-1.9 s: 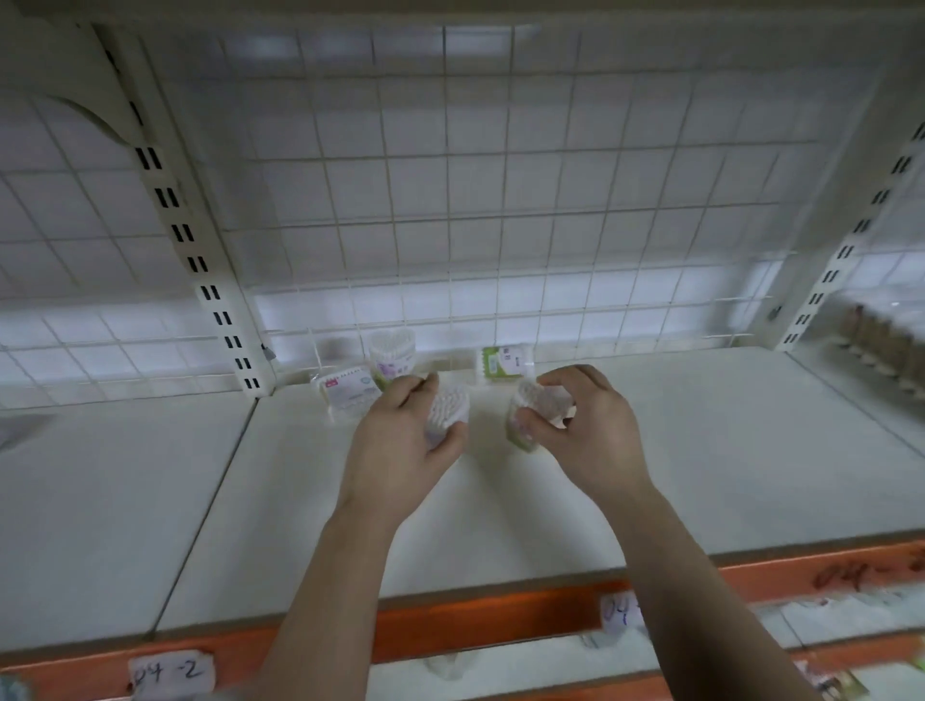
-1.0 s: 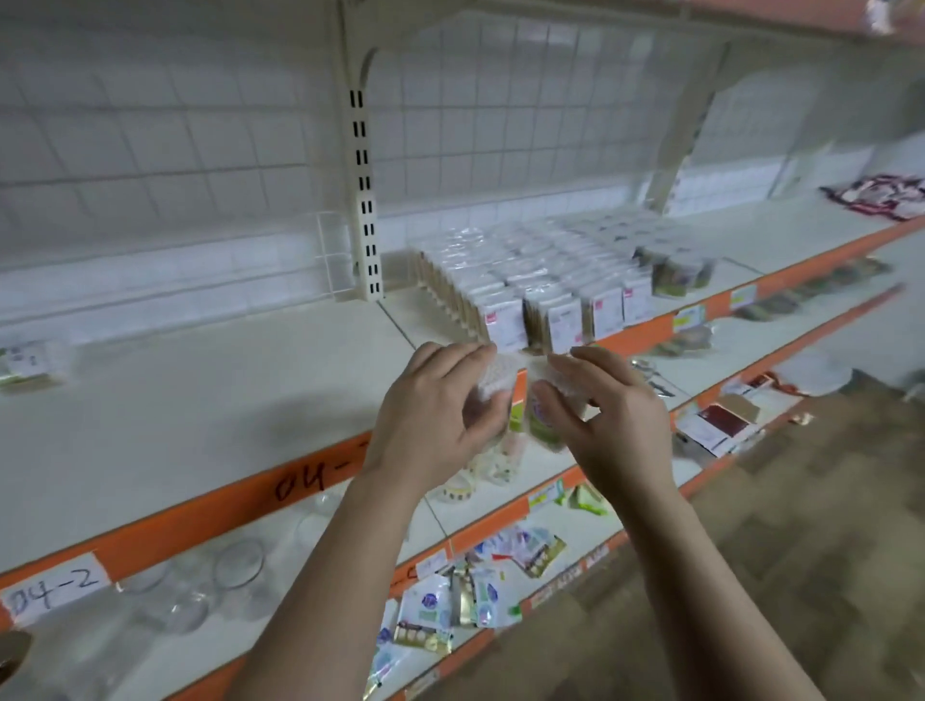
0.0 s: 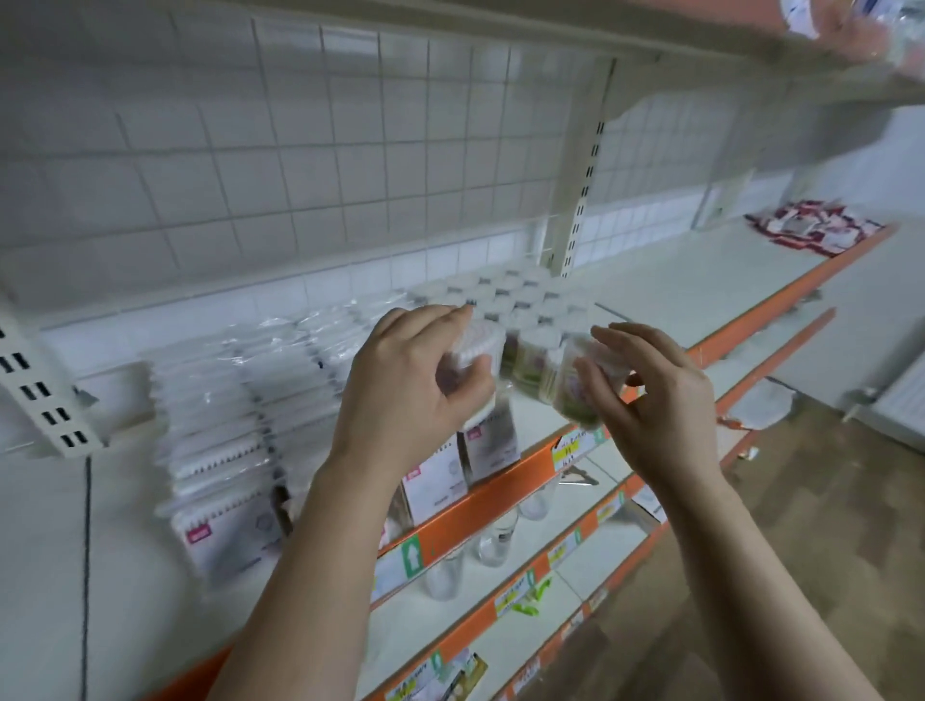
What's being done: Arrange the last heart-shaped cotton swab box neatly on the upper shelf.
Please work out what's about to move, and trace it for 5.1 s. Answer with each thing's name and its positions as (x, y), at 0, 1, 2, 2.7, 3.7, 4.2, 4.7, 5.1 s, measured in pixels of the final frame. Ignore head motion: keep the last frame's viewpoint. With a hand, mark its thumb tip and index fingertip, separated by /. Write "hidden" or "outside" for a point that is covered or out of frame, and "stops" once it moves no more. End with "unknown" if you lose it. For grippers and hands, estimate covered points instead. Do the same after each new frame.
heart-shaped cotton swab box: (474, 361) (512, 356) (539, 357) (556, 371) (545, 381) (548, 388) hidden hidden
heart-shaped cotton swab box: (587, 380) (526, 366) (522, 354) (534, 344) (534, 344) hidden hidden hidden
left hand: (480, 352)/(464, 309) (523, 345)/(478, 318) (553, 347)/(505, 319) (576, 371)/(534, 353) (562, 402)/(533, 367) (499, 378)/(471, 375) (78, 674)/(67, 648) unknown
right hand: (590, 360)/(596, 332) (515, 380)/(524, 357) (513, 370)/(511, 348) (596, 324)/(591, 322) (588, 330)/(579, 327) (530, 342)/(514, 339) (229, 515)/(197, 504) outside

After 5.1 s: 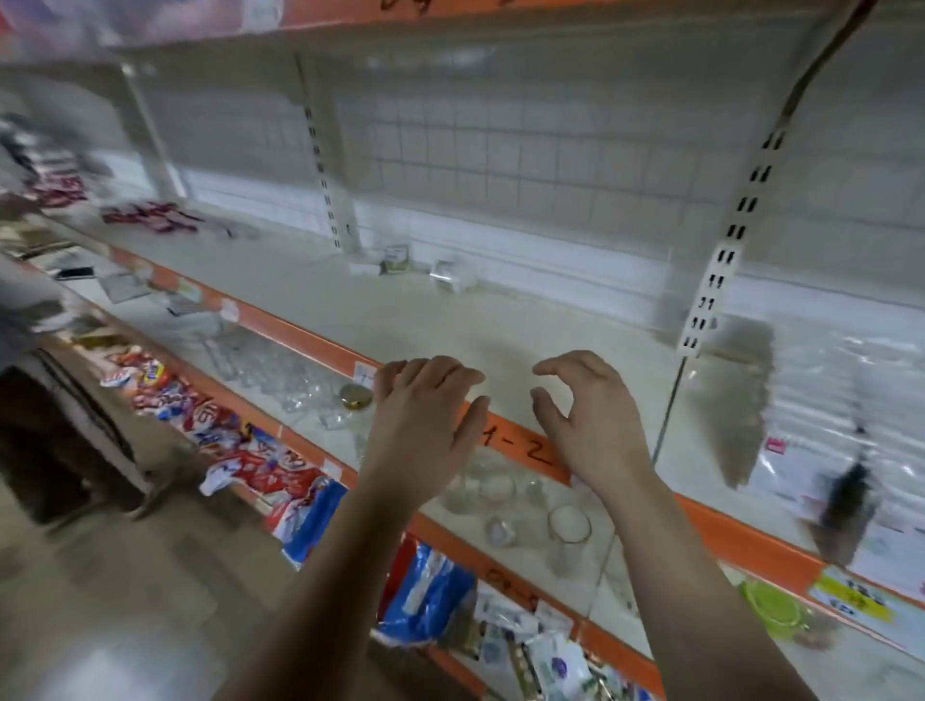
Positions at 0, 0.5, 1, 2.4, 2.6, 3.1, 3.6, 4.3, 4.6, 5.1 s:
heart-shaped cotton swab box: (395, 257) (395, 257) (395, 257) (399, 255) (403, 258) (405, 258) (409, 260) (409, 269) (407, 259) (501, 352)
heart-shaped cotton swab box: (452, 275) (452, 275) (452, 275) (439, 277) (434, 273) (419, 266) (427, 275) (424, 275) (433, 267) (533, 366)
left hand: (474, 393)/(471, 381) (355, 335)/(362, 329) (352, 277)/(360, 276) (375, 239)/(384, 230) (376, 243)/(384, 235) (378, 241)/(389, 239) (382, 246)/(392, 237) (387, 254)/(392, 236) (379, 231)/(397, 221) (456, 320)/(487, 303)
right hand: (531, 388)/(525, 369) (411, 327)/(408, 319) (425, 280)/(425, 271) (417, 281)/(437, 263) (417, 282)/(422, 256) (405, 267)/(402, 256) (410, 271)/(418, 255) (408, 267)/(415, 253) (417, 260)/(427, 245) (512, 352)/(531, 331)

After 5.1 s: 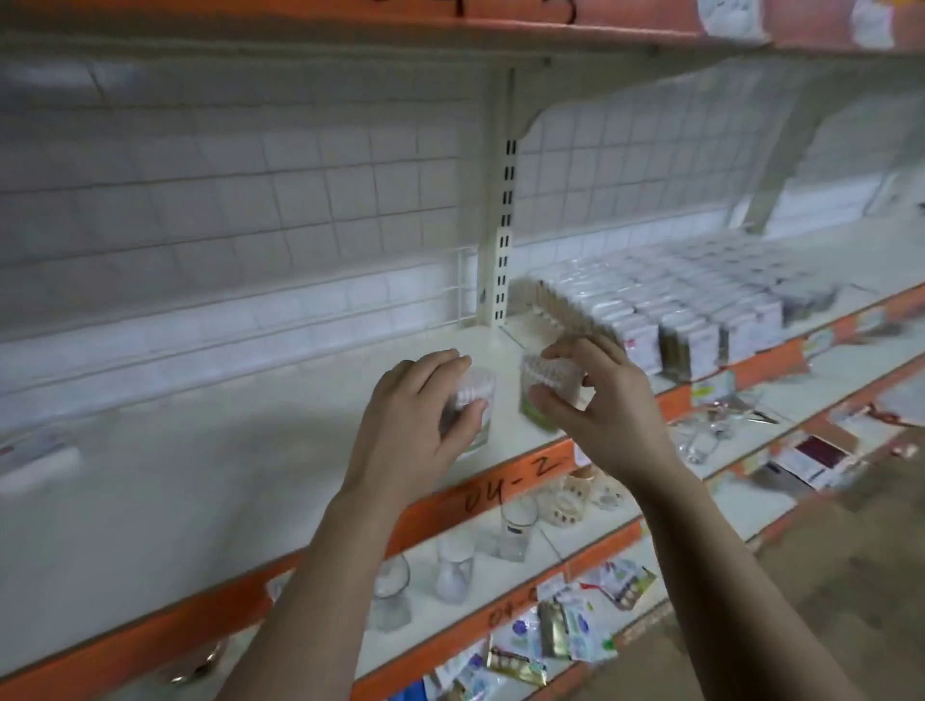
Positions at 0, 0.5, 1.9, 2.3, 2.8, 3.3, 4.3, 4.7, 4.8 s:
heart-shaped cotton swab box: (471, 406) (758, 428) (857, 257) (865, 248) (865, 253) (894, 246) (871, 276) (860, 274) (862, 273)
heart-shaped cotton swab box: (549, 390) (852, 430) (913, 252) (869, 256) (856, 260) (856, 259) (857, 252) stops
left hand: (473, 399)/(462, 365) (777, 419)/(749, 384) (867, 247)/(845, 233) (874, 241)/(846, 230) (875, 244)/(844, 235) (905, 239)/(871, 226) (889, 280)/(856, 266) (878, 280)/(845, 268) (881, 278)/(846, 269)
right hand: (540, 390)/(546, 359) (829, 427)/(823, 390) (903, 253)/(906, 238) (854, 270)/(855, 254) (842, 275)/(839, 257) (843, 272)/(839, 254) (864, 269)/(857, 260) (862, 264)/(854, 255) (863, 260)/(855, 251)

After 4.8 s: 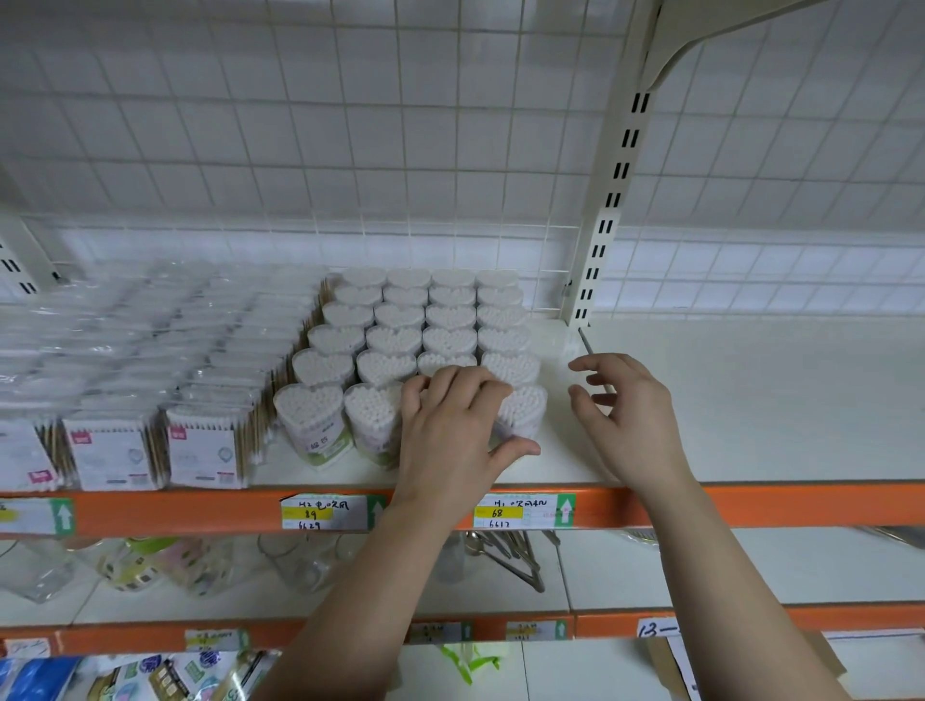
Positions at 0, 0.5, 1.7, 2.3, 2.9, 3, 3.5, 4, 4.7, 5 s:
left hand: (542, 438)/(505, 394) (326, 370)/(328, 357) outside outside outside outside outside outside outside outside
right hand: (578, 389)/(569, 366) (420, 354)/(411, 332) outside outside outside outside outside outside outside outside

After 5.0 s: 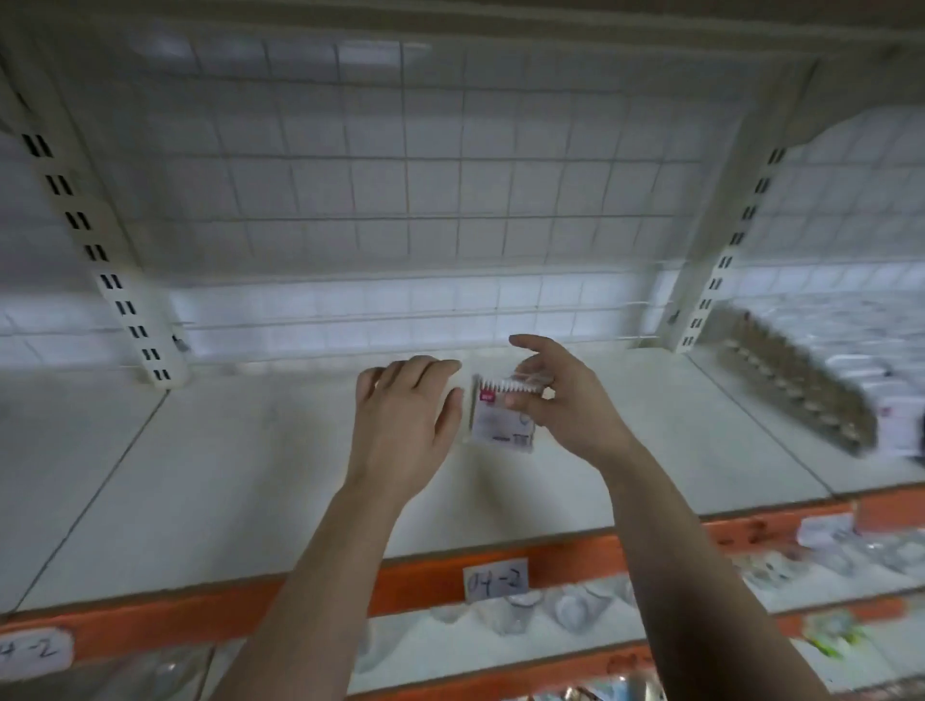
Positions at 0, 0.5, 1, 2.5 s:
flat cotton swab packet with pink logo: (503, 413) (864, 488) outside outside
left hand: (452, 389)/(453, 371) (820, 474)/(793, 447) outside/(896, 445) (916, 412)/(883, 395)
right hand: (504, 400)/(508, 348) (885, 475)/(880, 445) outside outside

